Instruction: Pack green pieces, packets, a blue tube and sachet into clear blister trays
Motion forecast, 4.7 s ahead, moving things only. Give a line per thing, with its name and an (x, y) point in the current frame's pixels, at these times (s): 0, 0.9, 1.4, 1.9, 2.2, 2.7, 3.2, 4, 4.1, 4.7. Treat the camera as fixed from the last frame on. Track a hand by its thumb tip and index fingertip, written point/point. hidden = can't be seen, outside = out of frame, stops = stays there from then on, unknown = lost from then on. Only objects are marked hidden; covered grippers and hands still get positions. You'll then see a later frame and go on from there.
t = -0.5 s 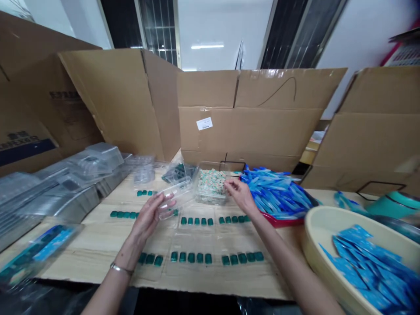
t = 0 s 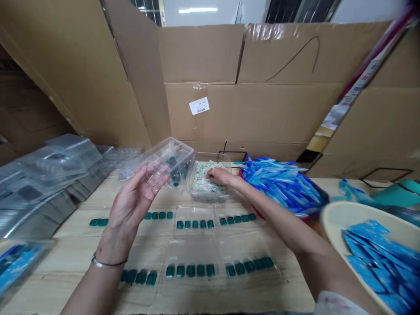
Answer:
clear blister tray: (159, 165) (152, 149) (153, 147) (159, 150) (154, 166) (152, 196) (151, 203) (147, 206) stops
left hand: (149, 169)/(151, 164) (140, 161)/(140, 147) (140, 162)/(141, 148) (147, 160)/(146, 151) (142, 179)/(142, 168) (140, 205)/(143, 192) (135, 210)/(138, 197) (132, 215)/(134, 198) stops
right hand: (212, 180)/(209, 182) (198, 178)/(198, 176) (199, 177)/(198, 177) (199, 173)/(198, 169) (199, 175)/(198, 170) (204, 182)/(199, 181) stops

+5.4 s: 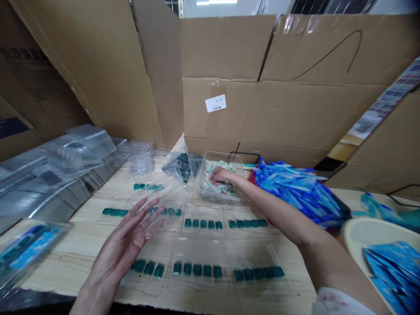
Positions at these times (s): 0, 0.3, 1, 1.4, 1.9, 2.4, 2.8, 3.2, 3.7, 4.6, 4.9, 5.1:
clear blister tray: (159, 206) (160, 206) (160, 207) (161, 208) (181, 206) (193, 222) (190, 231) (186, 233) (188, 232) (206, 241) (207, 244) (211, 245)
small white-green packets: hidden hidden hidden (213, 169) (216, 168) (190, 215) (182, 232) (179, 234) (181, 235) (188, 253) (192, 253) (193, 257)
left hand: (146, 214)/(147, 198) (147, 215)/(148, 199) (147, 216)/(148, 201) (147, 217)/(147, 202) (174, 210)/(174, 199) (180, 210)/(187, 205) (176, 219)/(184, 213) (171, 221)/(179, 216) (174, 219)/(182, 214) (188, 238)/(192, 226) (189, 240)/(194, 232) (190, 240)/(195, 233)
right hand: (210, 184)/(211, 182) (213, 184)/(210, 182) (208, 181)/(206, 179) (208, 175)/(208, 171) (216, 169)/(215, 164) (190, 216)/(190, 212) (185, 233)/(178, 238) (183, 230)/(180, 231) (185, 231)/(185, 236) (269, 184)/(265, 184) unknown

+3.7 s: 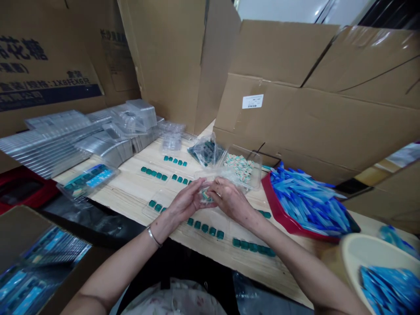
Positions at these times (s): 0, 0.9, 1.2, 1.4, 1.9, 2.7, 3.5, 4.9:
clear blister tray: (212, 192) (226, 205) (226, 207) (228, 209) (237, 221) (245, 238) (261, 262) (110, 218)
clear blister tray with green pieces: (154, 173) (154, 173) (154, 173) (154, 173) (154, 173) (154, 173) (154, 173) (135, 179)
small white-green packets: (205, 193) (208, 207) (210, 208) (210, 212) (218, 220) (222, 234) (232, 253) (107, 229)
blue tube: hidden hidden hidden hidden (254, 196) (243, 215) (250, 232) (104, 208)
blue sachet: hidden hidden hidden hidden hidden hidden (269, 273) (124, 211)
left hand: (204, 181)/(209, 179) (211, 196)/(214, 192) (211, 198)/(215, 196) (211, 199)/(215, 197) (219, 204)/(225, 203) (227, 218)/(232, 215) (235, 232)/(243, 231) (91, 220)/(106, 215)
right hand: (209, 192)/(208, 196) (286, 185)/(281, 185) unknown

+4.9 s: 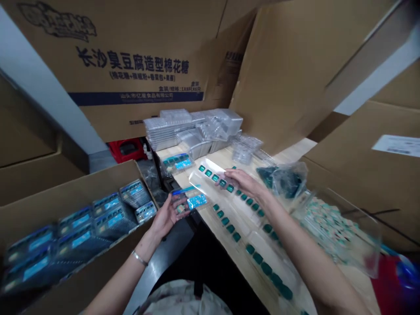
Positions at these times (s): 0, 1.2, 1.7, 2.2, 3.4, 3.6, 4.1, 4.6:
clear blister tray: (188, 202) (172, 166) (174, 162) (186, 171) stops
clear blister tray with green pieces: (215, 179) (171, 161) (173, 158) (186, 167) (181, 163) stops
small white-green packets: (180, 208) (162, 172) hidden hidden hidden hidden hidden hidden
blue tube: (183, 191) (167, 157) (171, 155) (185, 164) hidden hidden (192, 163) (192, 163)
blue sachet: (196, 201) (178, 166) (180, 162) (193, 172) stops
clear blister tray: hidden hidden hidden (251, 141) (263, 141) (289, 160) (348, 259) (330, 195)
left hand: (174, 196)/(182, 196) (163, 162)/(162, 160) unknown
right hand: (224, 174)/(217, 176) (187, 158)/(187, 157) (188, 161)/(189, 160) (203, 174)/(205, 170) (315, 261)/(307, 263) (342, 244)/(342, 229) (372, 275)/(354, 245) (371, 238)/(358, 234)

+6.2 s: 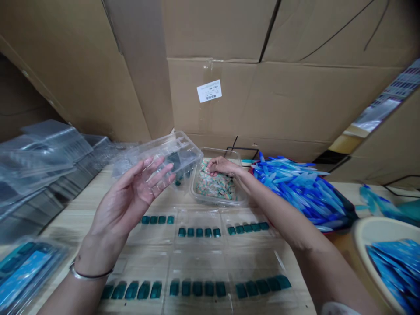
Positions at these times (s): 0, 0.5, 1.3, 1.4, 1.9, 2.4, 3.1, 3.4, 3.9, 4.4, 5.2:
clear blister tray: (159, 162) (154, 163) (147, 164) (147, 164) (144, 163) (143, 163) (145, 163) (147, 163) (143, 164) (160, 161) (156, 162)
right hand: (208, 172)/(208, 171) (211, 169)/(209, 171) (215, 171)/(212, 171) (214, 171)/(211, 172) (213, 171)/(211, 172) (211, 174)/(209, 173) (215, 178)/(212, 176) (217, 178)/(213, 178) (218, 180)/(215, 180) (207, 184)/(204, 183) (207, 183)/(204, 183)

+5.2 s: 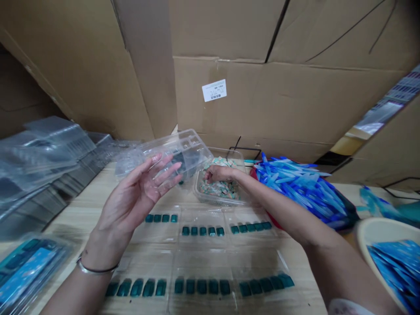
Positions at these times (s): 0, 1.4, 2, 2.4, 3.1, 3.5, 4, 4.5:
clear blister tray: (165, 160) (164, 160) (214, 230) (219, 253) (223, 248) (214, 251) (222, 263) (223, 255)
small white-green packets: hidden (221, 166) (209, 228) (208, 250) (210, 260) (194, 267) (199, 276) (201, 267)
left hand: (154, 162)/(161, 154) (152, 161)/(157, 156) (196, 223)/(200, 210) (201, 240)/(206, 225) (201, 238)/(205, 227) (189, 250)/(195, 238) (193, 256)/(200, 242) (198, 254)/(202, 242)
right hand: (210, 183)/(207, 182) (217, 170)/(217, 165) (215, 236)/(210, 223) (212, 254)/(204, 260) (212, 241)/(212, 237) (259, 176)/(250, 172) (281, 185)/(271, 183) (284, 206)/(282, 200)

